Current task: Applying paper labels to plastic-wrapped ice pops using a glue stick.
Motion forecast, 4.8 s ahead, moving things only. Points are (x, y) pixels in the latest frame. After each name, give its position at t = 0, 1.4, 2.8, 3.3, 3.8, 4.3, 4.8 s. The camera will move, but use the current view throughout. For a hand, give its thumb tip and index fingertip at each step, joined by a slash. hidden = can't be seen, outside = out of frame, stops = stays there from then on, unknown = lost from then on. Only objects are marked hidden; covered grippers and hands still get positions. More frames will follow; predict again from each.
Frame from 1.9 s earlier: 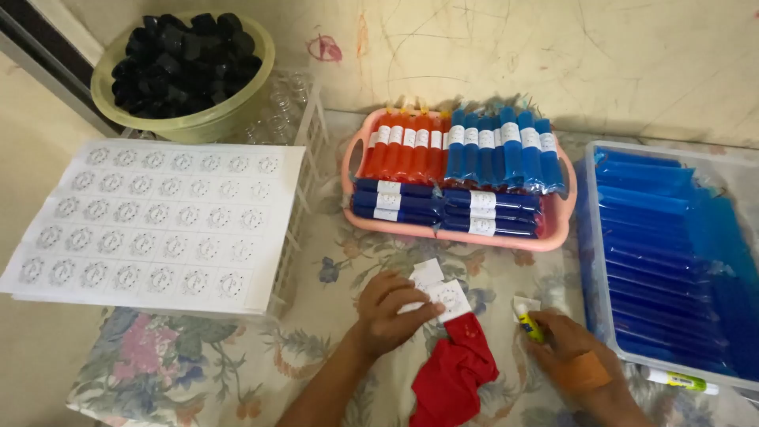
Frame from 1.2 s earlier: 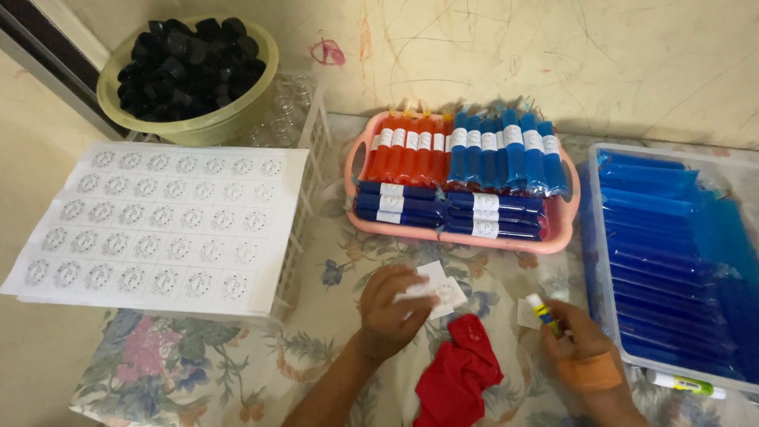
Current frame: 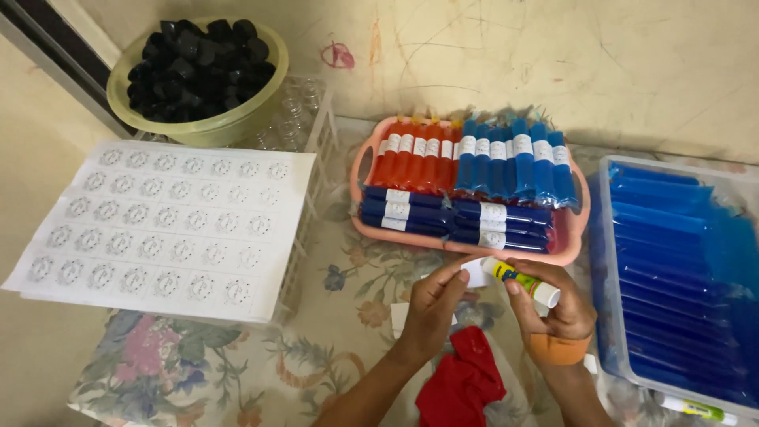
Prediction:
yellow and white glue stick: (522, 281) (511, 281) (505, 282) (492, 288) stops
left hand: (466, 274)/(480, 255) (469, 280)/(482, 253) (457, 272)/(468, 248) (443, 263)/(463, 243) (436, 262)/(470, 245) (439, 263)/(479, 253) (443, 263)/(478, 254)
right hand: (514, 287)/(576, 301) (502, 283)/(538, 271) (497, 283)/(498, 257) (478, 284)/(489, 271) (479, 281)/(472, 280) (478, 286)/(481, 272) (483, 285)/(483, 269)

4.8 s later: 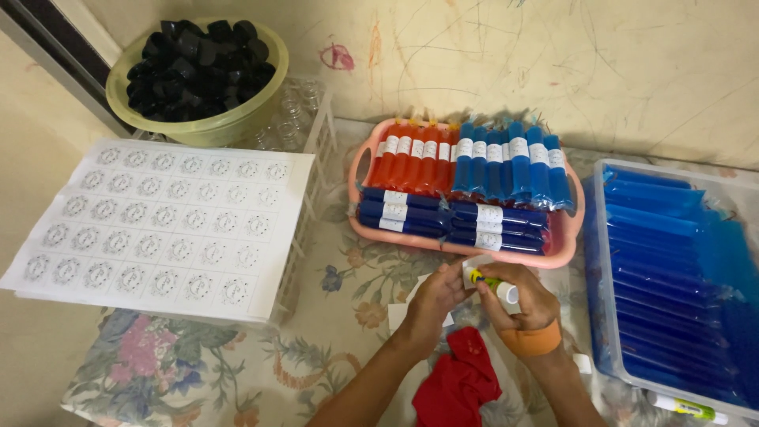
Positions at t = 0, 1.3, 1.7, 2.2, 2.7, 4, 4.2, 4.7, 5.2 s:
yellow and white glue stick: (493, 285) (500, 279) (509, 275) (506, 278) (501, 280) (497, 282) (501, 280) (490, 285) (504, 278)
left hand: (444, 263)/(478, 254) (465, 277)/(481, 257) (468, 280)/(478, 260) (464, 277)/(471, 265) (466, 279)/(471, 266) (454, 269)/(471, 253) stops
right hand: (483, 285)/(483, 270) (488, 280)/(489, 263) (496, 271)/(508, 254) (496, 280)/(503, 258) (491, 280)/(501, 263) (488, 280)/(494, 262) (489, 273)/(498, 261) (481, 279)/(481, 270) (493, 281)/(490, 284)

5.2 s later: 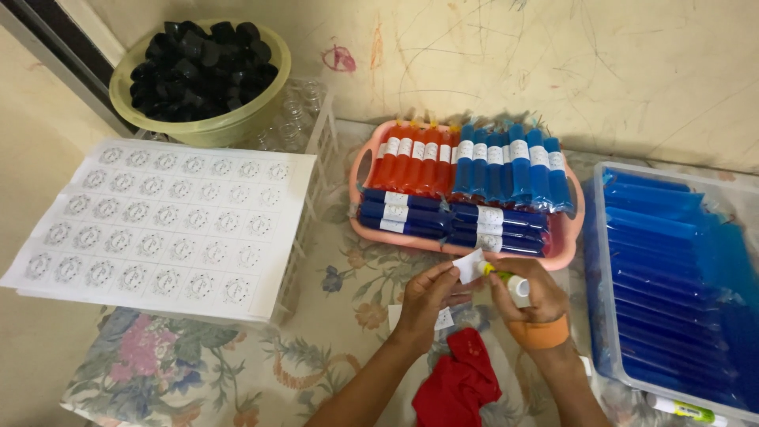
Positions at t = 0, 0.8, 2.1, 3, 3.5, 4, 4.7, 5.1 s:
yellow and white glue stick: (505, 279) (512, 276) (507, 277) (532, 268) (556, 335) (544, 347) hidden hidden
small white printed paper label: (470, 266) (477, 279) (474, 272) (460, 259) (472, 268) (473, 274) (499, 341) (490, 330)
left hand: (457, 271)/(467, 261) (468, 281)/(476, 273) (464, 275)/(473, 264) (444, 262)/(447, 251) (453, 268)/(461, 260) (456, 272)/(461, 263) (492, 324)/(505, 337) (485, 305)/(508, 295)
right hand: (495, 281)/(491, 284) (500, 274)/(506, 256) (494, 275)/(501, 257) (519, 268)/(525, 258) (549, 340)/(558, 327) (534, 360)/(552, 345) (497, 321)/(480, 333) (499, 319)/(493, 321)

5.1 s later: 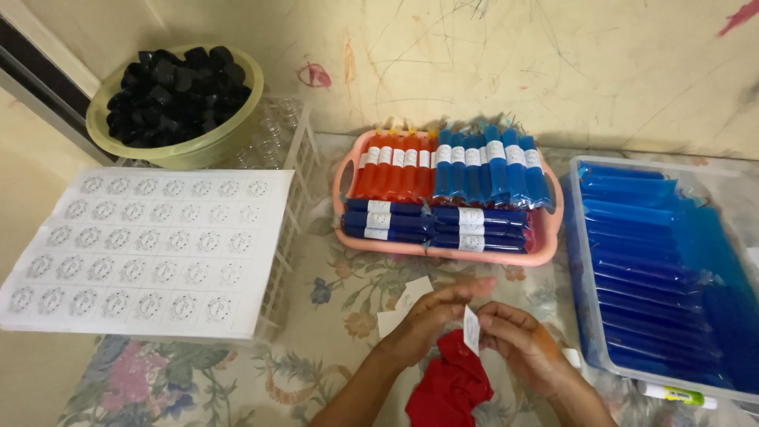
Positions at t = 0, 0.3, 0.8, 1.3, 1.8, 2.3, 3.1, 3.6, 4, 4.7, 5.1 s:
small white printed paper label: (471, 330) (490, 285) (481, 283) (452, 267) (449, 267) (443, 268) (457, 273) (459, 271) (468, 272) stops
light blue plastic-wrapped ice pop: hidden hidden hidden hidden hidden hidden (447, 287) (437, 287) (440, 289) (428, 291) (427, 292)
left hand: (462, 305)/(484, 293) (468, 301)/(466, 298) (465, 297)/(468, 294) (436, 278)/(438, 278) (434, 277)/(434, 279) (431, 277)/(426, 278) (442, 282)/(445, 282) (445, 282)/(448, 279) (448, 283)/(452, 284) (427, 267)/(437, 243) (409, 263)/(436, 242)
right hand: (481, 318)/(476, 321) (512, 294)/(501, 295) (505, 295)/(496, 294) (451, 388)/(449, 355) (601, 244)/(596, 228) (630, 219)/(629, 203) (454, 287)/(460, 260) (490, 264)/(471, 265) (484, 273)/(480, 270) stops

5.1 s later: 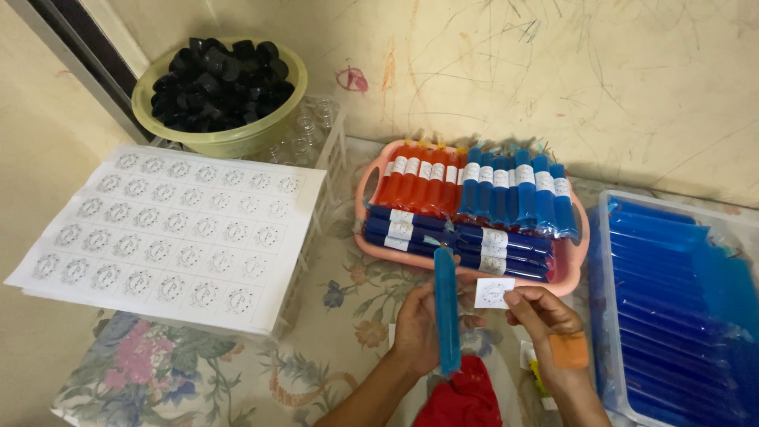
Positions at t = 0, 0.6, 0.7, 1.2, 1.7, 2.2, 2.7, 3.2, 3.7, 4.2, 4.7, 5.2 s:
small white printed paper label: (495, 293) (491, 289) (487, 291) (468, 297) (465, 296) (463, 296) (463, 296) (465, 296) (466, 299) (457, 293) stops
light blue plastic-wrapped ice pop: (447, 310) (455, 302) (456, 301) (460, 302) (461, 302) (461, 302) (462, 302) (464, 302) (465, 304) (457, 299) stops
left hand: (433, 277)/(461, 260) (450, 286)/(459, 263) (451, 293)/(459, 259) (454, 288)/(458, 261) (453, 294)/(464, 264) (456, 295)/(462, 262) (456, 292)/(462, 263) (459, 294)/(468, 262) (462, 292)/(469, 263) (456, 287)/(465, 265) (452, 286)/(458, 259) (455, 292)/(444, 258)
right hand: (510, 297)/(505, 291) (504, 294)/(500, 286) (501, 296)/(497, 287) (484, 301)/(479, 300) (481, 301)/(476, 301) (479, 301)/(476, 304) (479, 301)/(475, 301) (479, 298)/(476, 300) (475, 306)/(479, 288) (472, 308)/(467, 287) (473, 308)/(468, 288) (459, 310)/(463, 282)

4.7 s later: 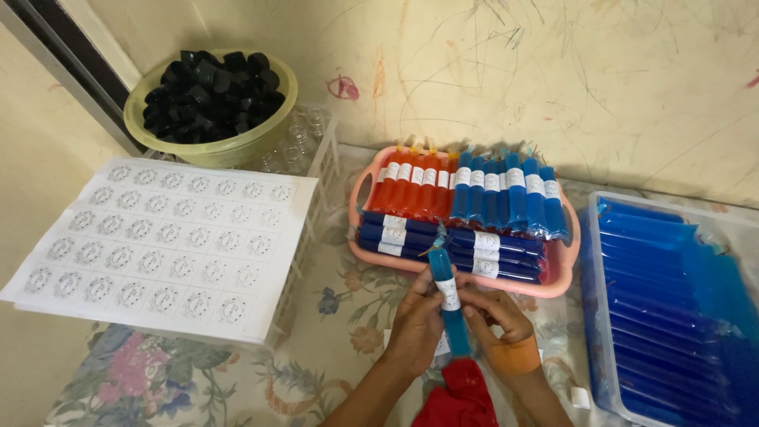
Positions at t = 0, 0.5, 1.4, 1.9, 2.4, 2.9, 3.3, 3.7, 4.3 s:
small white printed paper label: (448, 294) (454, 296) (460, 295) (464, 295) (467, 296) (458, 292) (457, 295) (456, 297) (454, 301)
light blue plastic-wrapped ice pop: (449, 300) (454, 301) (459, 303) (463, 304) (466, 306) (459, 300) (472, 300) (468, 309) (463, 297)
left hand: (445, 290)/(451, 263) (448, 296)/(437, 263) (451, 292)/(455, 278) (456, 296)/(461, 282) (460, 298)/(463, 287) (448, 287)/(451, 281) (450, 293)/(456, 280) (455, 300)/(453, 276) (454, 292)/(457, 282)
right hand: (467, 312)/(461, 292) (453, 314)/(457, 286) (460, 313)/(462, 288) (466, 310)/(467, 291) (468, 306)/(467, 290) (464, 311)/(462, 289) (484, 298)/(468, 289) (475, 302)/(454, 301) (462, 317)/(459, 291)

